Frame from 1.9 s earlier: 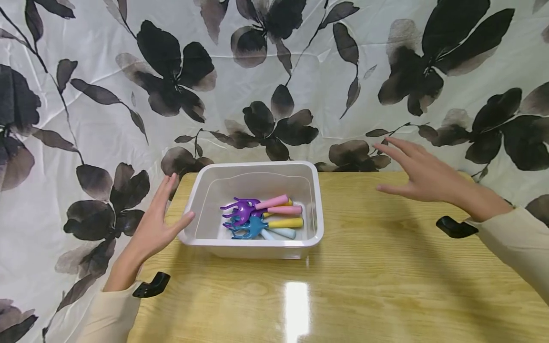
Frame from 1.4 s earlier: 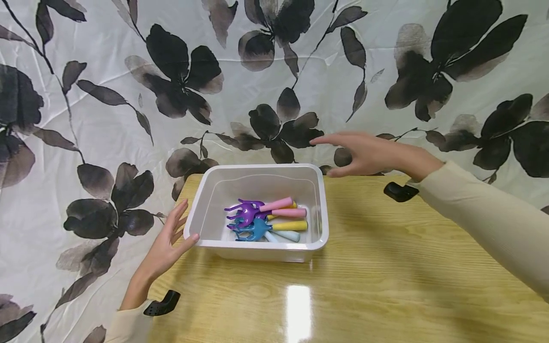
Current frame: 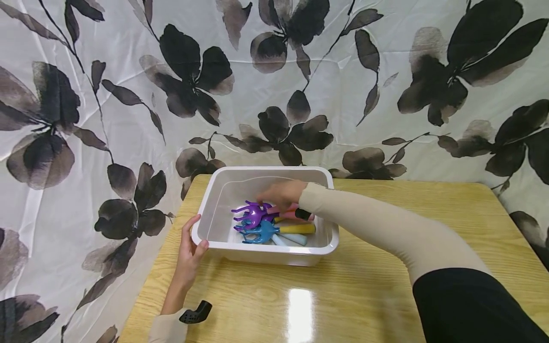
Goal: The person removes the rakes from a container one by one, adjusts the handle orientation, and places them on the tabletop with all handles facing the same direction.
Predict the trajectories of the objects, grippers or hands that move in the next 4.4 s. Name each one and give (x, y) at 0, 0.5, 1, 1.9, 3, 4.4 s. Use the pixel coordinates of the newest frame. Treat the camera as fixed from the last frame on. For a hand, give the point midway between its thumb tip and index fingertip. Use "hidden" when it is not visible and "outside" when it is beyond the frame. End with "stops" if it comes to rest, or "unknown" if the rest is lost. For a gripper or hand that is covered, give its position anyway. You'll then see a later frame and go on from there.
purple rake with pink handle: (265, 212) (265, 212) (264, 209) (269, 191) (379, 155) (453, 207)
right hand: (277, 210) (277, 210) (274, 210) (287, 194) (390, 167) (459, 217)

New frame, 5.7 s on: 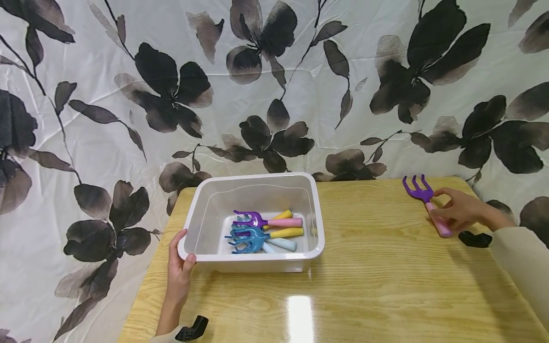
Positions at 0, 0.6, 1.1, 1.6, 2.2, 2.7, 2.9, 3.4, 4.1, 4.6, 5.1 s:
purple rake with pink handle: (428, 205) (407, 201) stops
blue rake with yellow handle: (269, 235) (269, 235) (269, 235) (269, 235) (269, 235) (269, 235) (269, 235) (269, 235) (269, 235) (264, 231) (260, 227)
right hand: (440, 204) (411, 165) (364, 145) (308, 155) (268, 197) (266, 213) (267, 217) (271, 229) (277, 231) (276, 230) (271, 227)

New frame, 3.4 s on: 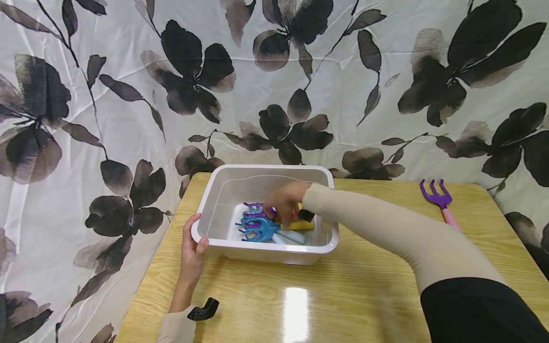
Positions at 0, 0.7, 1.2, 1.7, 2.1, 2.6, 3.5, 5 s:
blue rake with yellow handle: (277, 227) (277, 227) (276, 225) (272, 221) (267, 204) (281, 164) (383, 147) (417, 206)
right hand: (286, 224) (291, 226) (290, 225) (286, 221) (282, 207) (297, 168) (396, 154) (429, 211)

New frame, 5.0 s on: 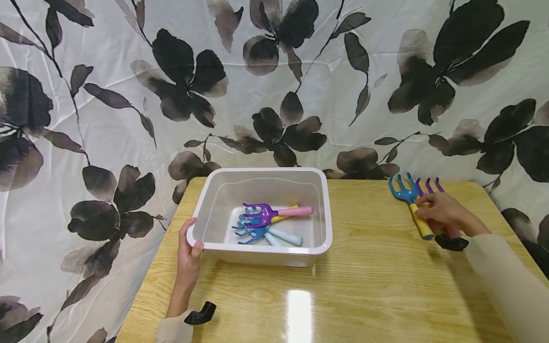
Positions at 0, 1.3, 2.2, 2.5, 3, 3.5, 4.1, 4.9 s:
right hand: (423, 209) (424, 209) (388, 163) (366, 151) (334, 152) (295, 171) (274, 197) (282, 210)

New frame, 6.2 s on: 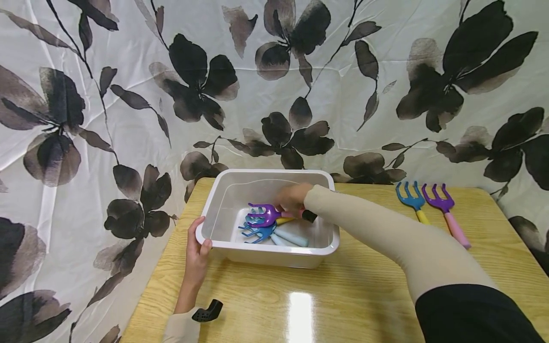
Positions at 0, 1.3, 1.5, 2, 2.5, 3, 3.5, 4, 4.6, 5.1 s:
purple rake with pink handle: (282, 213) (298, 165) (317, 157) (358, 163) (382, 183) (392, 201) (393, 206) stops
right hand: (295, 215) (313, 173) (331, 167) (369, 173) (390, 194) (399, 210) (401, 214) (402, 215) (400, 204) (376, 177)

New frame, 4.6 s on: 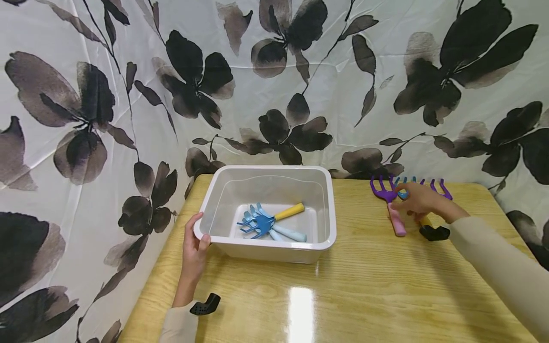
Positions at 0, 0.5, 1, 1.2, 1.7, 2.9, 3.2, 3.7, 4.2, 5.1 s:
blue rake with yellow handle: (274, 218) (274, 218) (274, 218) (274, 218) (274, 218) (274, 218) (274, 221) (273, 219) (267, 200) (333, 166)
right hand: (398, 200) (374, 173) (336, 162) (320, 164) (282, 192) (288, 219) (289, 218) (289, 215) (283, 202) (349, 175)

